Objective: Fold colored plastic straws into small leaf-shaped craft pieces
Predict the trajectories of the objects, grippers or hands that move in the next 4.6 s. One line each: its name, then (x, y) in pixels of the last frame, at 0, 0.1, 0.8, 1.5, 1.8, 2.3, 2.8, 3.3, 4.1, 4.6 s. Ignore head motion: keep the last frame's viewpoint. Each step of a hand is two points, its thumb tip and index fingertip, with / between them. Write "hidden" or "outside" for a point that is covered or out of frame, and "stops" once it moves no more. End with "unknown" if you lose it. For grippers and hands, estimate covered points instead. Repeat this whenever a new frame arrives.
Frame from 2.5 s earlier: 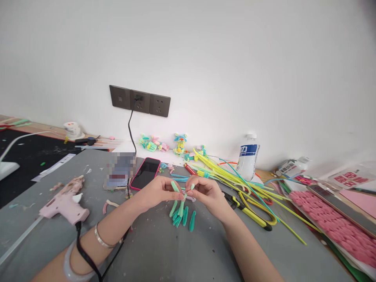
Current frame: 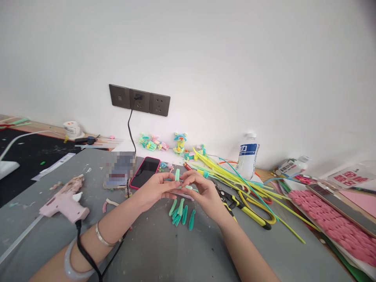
light green pipe cleaner: (178, 178) (176, 177) (178, 179) (182, 185) (183, 184) (184, 183) (185, 183) (185, 190) (184, 191) (184, 197)
left hand: (183, 182)/(178, 185) (182, 180)/(178, 184) (182, 185)/(176, 187) (188, 196)/(167, 190) (187, 198)/(175, 192) (188, 193)/(174, 190) (188, 190)/(183, 192) (187, 195)/(187, 204) (189, 200)/(181, 207) (189, 210)/(180, 213)

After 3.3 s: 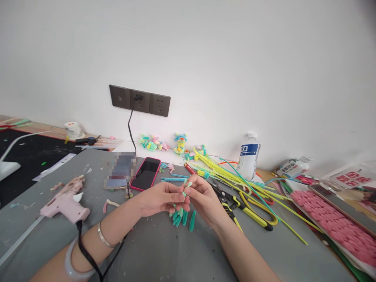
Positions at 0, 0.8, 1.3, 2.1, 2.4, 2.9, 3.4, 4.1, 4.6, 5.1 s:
light green pipe cleaner: (186, 190) (185, 192) (185, 198) (178, 196) (179, 192) (181, 206) (181, 205) (184, 199) (180, 182) (180, 181)
left hand: (187, 196)/(188, 205) (190, 201)/(181, 207) (190, 211)/(180, 214) (186, 189)/(186, 201) (186, 187)/(187, 198) (189, 204)/(190, 220) (188, 200)/(181, 223) (189, 198)/(184, 216) (185, 184)/(178, 203) (183, 180)/(184, 194)
right hand: (185, 188)/(188, 189) (187, 184)/(188, 187) (187, 190)/(187, 193) (186, 186)/(186, 189) (187, 184)/(187, 187) (191, 199)/(191, 203) (191, 198)/(192, 201) (187, 194)/(186, 197) (187, 182)/(187, 181) (184, 185)/(178, 181)

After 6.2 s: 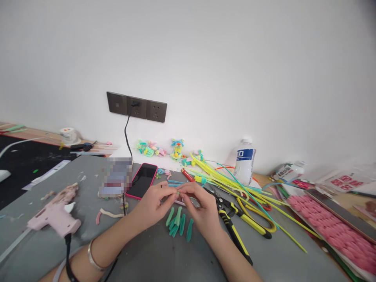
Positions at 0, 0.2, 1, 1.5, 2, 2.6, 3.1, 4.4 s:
light green pipe cleaner: (177, 190) (178, 193) (178, 197) (174, 211) (166, 215) (163, 215) (163, 215) hidden
light green pipe cleaner: hidden hidden hidden hidden hidden (178, 194) (178, 181) (193, 182)
left hand: (177, 193)/(170, 207) (177, 193)/(171, 209) (180, 198)/(169, 194) (176, 186)/(173, 194) (172, 184)/(168, 195) (167, 184)/(167, 188) (170, 180)/(167, 194) (177, 189)/(169, 188)
right hand: (183, 193)/(177, 194) (182, 195)/(178, 195) (181, 195)/(180, 197) (180, 202)/(181, 207) (171, 207)/(171, 209) (189, 189)/(184, 187) (192, 187)/(189, 189) (185, 187)/(186, 187)

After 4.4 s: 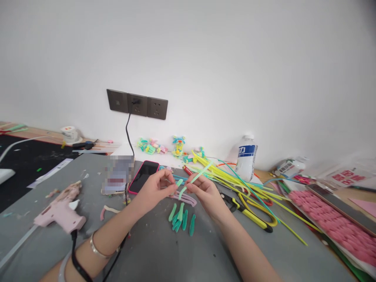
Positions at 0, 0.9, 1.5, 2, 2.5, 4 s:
light green pipe cleaner: (194, 178) (201, 172) (195, 185) (199, 181) (190, 182) (194, 184)
left hand: (179, 185)/(172, 184) (178, 182)/(175, 173) (179, 182)/(174, 178) (178, 184)/(174, 178) (178, 184)/(174, 181) (175, 183)/(173, 183)
right hand: (187, 183)/(188, 183) (207, 170)/(197, 163) (195, 176)/(189, 180) (194, 178)/(194, 180) (190, 179)/(190, 183) (190, 182)/(190, 185)

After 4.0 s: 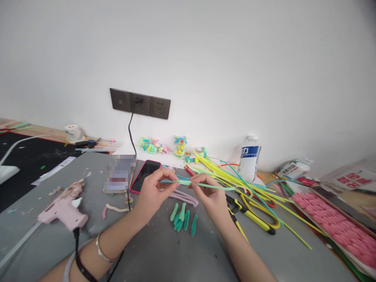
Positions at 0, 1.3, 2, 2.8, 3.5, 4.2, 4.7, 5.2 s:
light green pipe cleaner: (197, 184) (198, 193) (192, 190) (191, 194) (194, 187) (182, 185) (184, 215) (179, 205)
left hand: (177, 183)/(175, 182) (181, 191)/(179, 197) (182, 188)/(179, 197) (183, 183)/(175, 190) (181, 179)/(178, 185) (183, 179)/(186, 198) (186, 223)/(196, 233) (187, 212)/(196, 225)
right hand: (192, 182)/(193, 185) (193, 187)/(196, 193) (187, 189)/(183, 192) (185, 193)/(184, 196) (189, 187)/(186, 185) (190, 187)/(190, 192) (193, 219)/(193, 220) (188, 206)/(188, 211)

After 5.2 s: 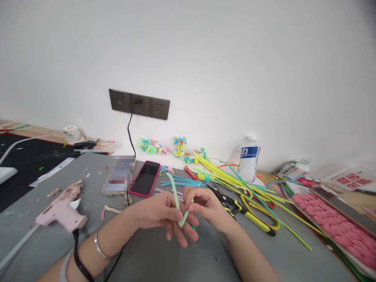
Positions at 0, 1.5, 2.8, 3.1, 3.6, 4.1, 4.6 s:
light green pipe cleaner: (178, 207) (188, 203) (183, 200) (182, 199) (181, 195) (183, 197) (182, 200)
left hand: (186, 214)/(195, 227) (191, 208)/(192, 216) (191, 198)/(180, 204) (187, 191)/(178, 199) (184, 184)/(180, 190) (186, 189)/(182, 187) (185, 191)/(181, 196)
right hand: (187, 208)/(188, 213) (188, 197)/(185, 204) (187, 189)/(188, 195) (188, 190)/(191, 195) (190, 188)/(182, 187) (189, 187)/(185, 191) (192, 186)/(188, 189)

